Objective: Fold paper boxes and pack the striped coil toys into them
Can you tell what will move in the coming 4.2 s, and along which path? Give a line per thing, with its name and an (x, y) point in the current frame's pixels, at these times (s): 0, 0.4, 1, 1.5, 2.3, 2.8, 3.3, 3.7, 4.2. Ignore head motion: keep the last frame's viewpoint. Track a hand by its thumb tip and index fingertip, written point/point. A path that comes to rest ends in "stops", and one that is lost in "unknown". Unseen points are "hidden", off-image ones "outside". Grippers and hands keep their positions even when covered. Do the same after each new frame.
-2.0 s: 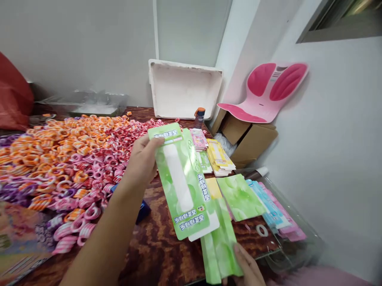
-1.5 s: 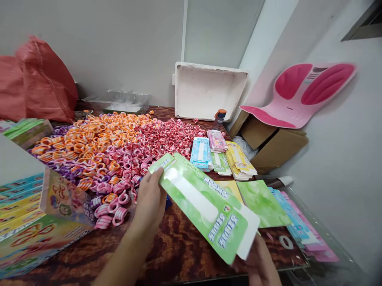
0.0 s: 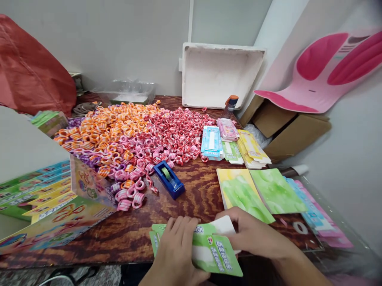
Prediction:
green paper box with window: (200, 248) (199, 252) (184, 229) (202, 235) (201, 244) (198, 257) (201, 270) (196, 267) (199, 267)
left hand: (200, 254)/(200, 222) (203, 253)/(205, 227) (199, 226)/(186, 217) (202, 235)/(194, 211) (191, 232)/(179, 210) (199, 233)/(186, 219) (199, 242)/(191, 237) (196, 253)/(194, 249) (194, 236)/(194, 249)
right hand: (211, 249)/(221, 248) (216, 238)/(226, 257) (195, 265)/(196, 226) (201, 256)/(199, 234) (204, 248)/(196, 234) (203, 256)/(197, 236) (204, 282)/(181, 260) (198, 266)/(183, 254) (201, 256)/(181, 260)

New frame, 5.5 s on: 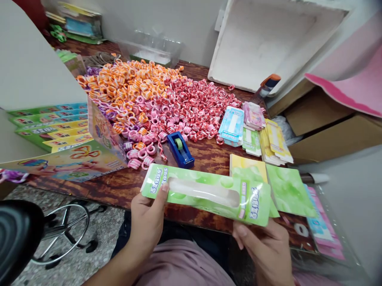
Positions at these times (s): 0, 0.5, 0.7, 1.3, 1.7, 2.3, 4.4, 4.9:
green paper box with window: (205, 195) (217, 203) (216, 199) (193, 203) (185, 211) (191, 222) (183, 230) (184, 231)
left hand: (169, 183)/(171, 178) (176, 182)/(174, 184) (174, 179)/(168, 172) (191, 199)/(194, 200) (178, 202)/(182, 218) (180, 202)/(184, 217) (172, 207)/(188, 207) (180, 217)/(187, 205)
right hand: (232, 224)/(233, 230) (236, 233)/(230, 241) (228, 227)/(220, 231) (248, 250)/(230, 250) (196, 224)/(191, 217) (204, 215)/(196, 218) (195, 231)/(198, 215) (197, 225)/(196, 218)

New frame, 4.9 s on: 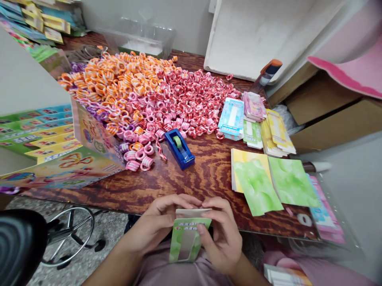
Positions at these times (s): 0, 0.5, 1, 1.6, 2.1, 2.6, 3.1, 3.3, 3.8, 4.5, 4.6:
green paper box with window: (189, 237) (191, 238) (190, 240) (192, 240) (192, 244) (197, 240) (194, 238) (194, 242) (196, 235) stops
left hand: (183, 222)/(190, 210) (191, 225)/(201, 207) (185, 226)/(197, 219) (190, 234)/(208, 233) (194, 235)/(201, 242) (198, 240)/(192, 250) (200, 230)/(195, 244) (204, 243)/(209, 243) (189, 249)/(195, 234) (185, 235)/(192, 240) (187, 231)/(191, 238)
right hand: (202, 228)/(200, 222) (204, 204)/(203, 209) (199, 218)/(199, 210) (198, 230)/(203, 229) (205, 236)/(210, 247) (218, 261)/(211, 238) (215, 255)/(209, 256) (213, 255)/(208, 257) (211, 247)/(204, 237) (205, 241)/(197, 236) (206, 233)/(208, 226)

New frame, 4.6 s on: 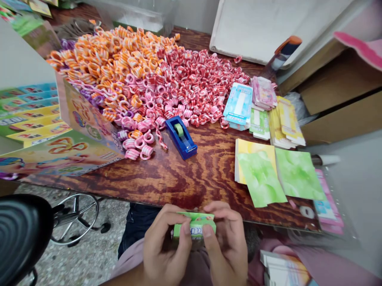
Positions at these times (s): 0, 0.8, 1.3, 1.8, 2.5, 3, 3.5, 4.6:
green paper box with window: (195, 227) (189, 220) (222, 210) (192, 190) (171, 176) stops
green cardboard insert: (261, 178) (261, 178) (261, 178) (262, 177) (244, 183) (213, 195) (210, 200) (213, 206)
left hand: (188, 222)/(193, 229) (178, 210)/(186, 212) unknown
right hand: (208, 224)/(211, 218) (201, 220)/(202, 201) (227, 200)/(234, 191) (251, 188)/(282, 177) (241, 206)/(257, 187) (222, 225)/(231, 206) (219, 228)/(237, 204) (241, 210)/(232, 214)

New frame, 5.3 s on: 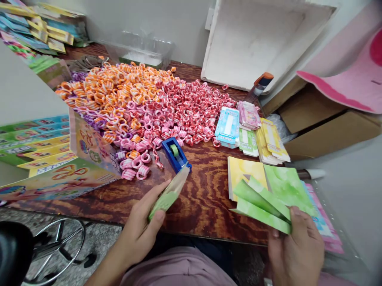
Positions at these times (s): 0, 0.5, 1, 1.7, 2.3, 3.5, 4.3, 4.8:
green paper box with window: (169, 195) (179, 211) (184, 222) (202, 225) (203, 234) (201, 241) (209, 234) (217, 239)
green cardboard insert: (263, 207) (239, 220) (250, 217) (250, 194) (270, 191) (199, 239) (194, 227) (198, 230)
left hand: (167, 209)/(171, 183) (172, 240)/(178, 188) (179, 249)/(183, 193) (199, 243)/(198, 204) (205, 263)/(210, 214) (183, 258)/(197, 213) (179, 224)/(172, 182) (183, 239)/(173, 188)
right hand: (287, 205)/(286, 212) (260, 183)/(264, 192) (260, 178)/(270, 183) (271, 154)/(268, 153) (261, 175)/(314, 165) (225, 252)/(213, 246) (239, 252)/(228, 260) unknown

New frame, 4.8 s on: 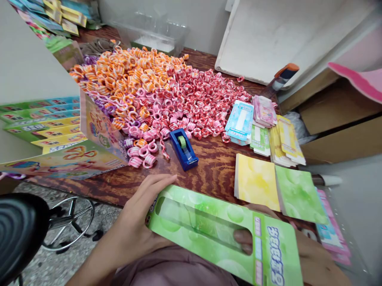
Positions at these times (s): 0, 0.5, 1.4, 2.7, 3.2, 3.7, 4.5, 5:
green paper box with window: (221, 235) (215, 219) (188, 230) (168, 234) (164, 237) (171, 236) (198, 232) (195, 233)
left hand: (186, 230)/(179, 179) (194, 243)/(210, 224) (184, 226)/(177, 207) (165, 217)/(168, 212) (161, 223)/(167, 222) (170, 225)/(172, 215) (192, 243)/(192, 208) (196, 246)/(193, 207)

